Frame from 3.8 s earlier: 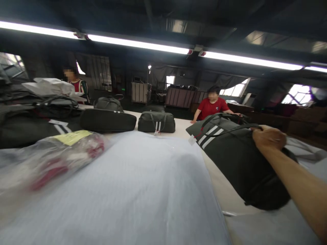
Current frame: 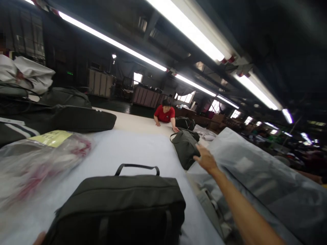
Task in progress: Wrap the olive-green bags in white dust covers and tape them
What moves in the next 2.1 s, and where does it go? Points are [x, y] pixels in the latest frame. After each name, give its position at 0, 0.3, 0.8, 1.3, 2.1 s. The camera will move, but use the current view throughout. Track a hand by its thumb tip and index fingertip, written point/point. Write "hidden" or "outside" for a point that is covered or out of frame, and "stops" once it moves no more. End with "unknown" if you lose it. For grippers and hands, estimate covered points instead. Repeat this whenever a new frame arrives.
olive-green bag with white stripes: hidden [120, 230] [120, 230] [122, 232] [151, 207]
olive-green bag: [186, 148] [191, 156] stops
right hand: [196, 158]/[195, 147] [188, 189]/[185, 176] outside [186, 197]/[177, 196] [181, 180]/[178, 178]

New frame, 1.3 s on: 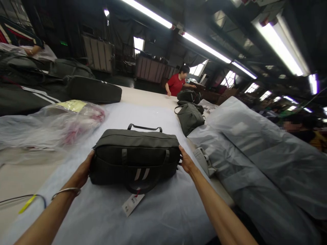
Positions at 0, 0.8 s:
olive-green bag with white stripes: [136, 158] [155, 150]
white hang tag with red string: [133, 202] [147, 188]
left hand: [94, 151]/[100, 152] [109, 144]/[111, 143]
right hand: [182, 146]/[176, 147] [180, 137]/[178, 137]

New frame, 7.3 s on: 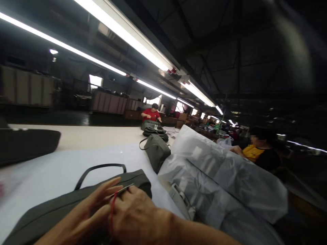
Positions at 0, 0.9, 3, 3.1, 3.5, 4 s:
olive-green bag with white stripes: [77, 211] outside hidden [91, 212] [103, 216] [96, 221]
white hang tag with red string: [122, 191] outside [13, 243] stops
left hand: [112, 199]/[118, 180] outside unknown
right hand: [110, 231]/[112, 222] [110, 187]/[114, 184] unknown

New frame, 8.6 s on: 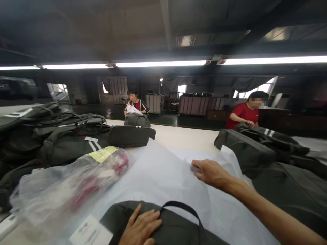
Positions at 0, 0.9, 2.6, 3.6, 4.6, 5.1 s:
white dust cover sheet: [171, 178] outside outside outside outside outside

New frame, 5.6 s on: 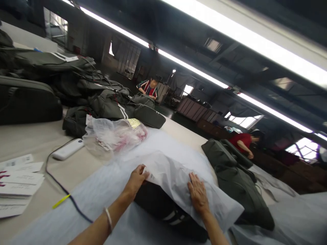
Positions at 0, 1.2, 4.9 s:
white dust cover sheet: [176, 182] [181, 184] [169, 180]
left hand: [150, 174]/[148, 172] [192, 199]/[201, 185] [140, 207]/[146, 208]
right hand: [190, 185]/[190, 175] [197, 186]/[197, 175] [205, 183]/[206, 182]

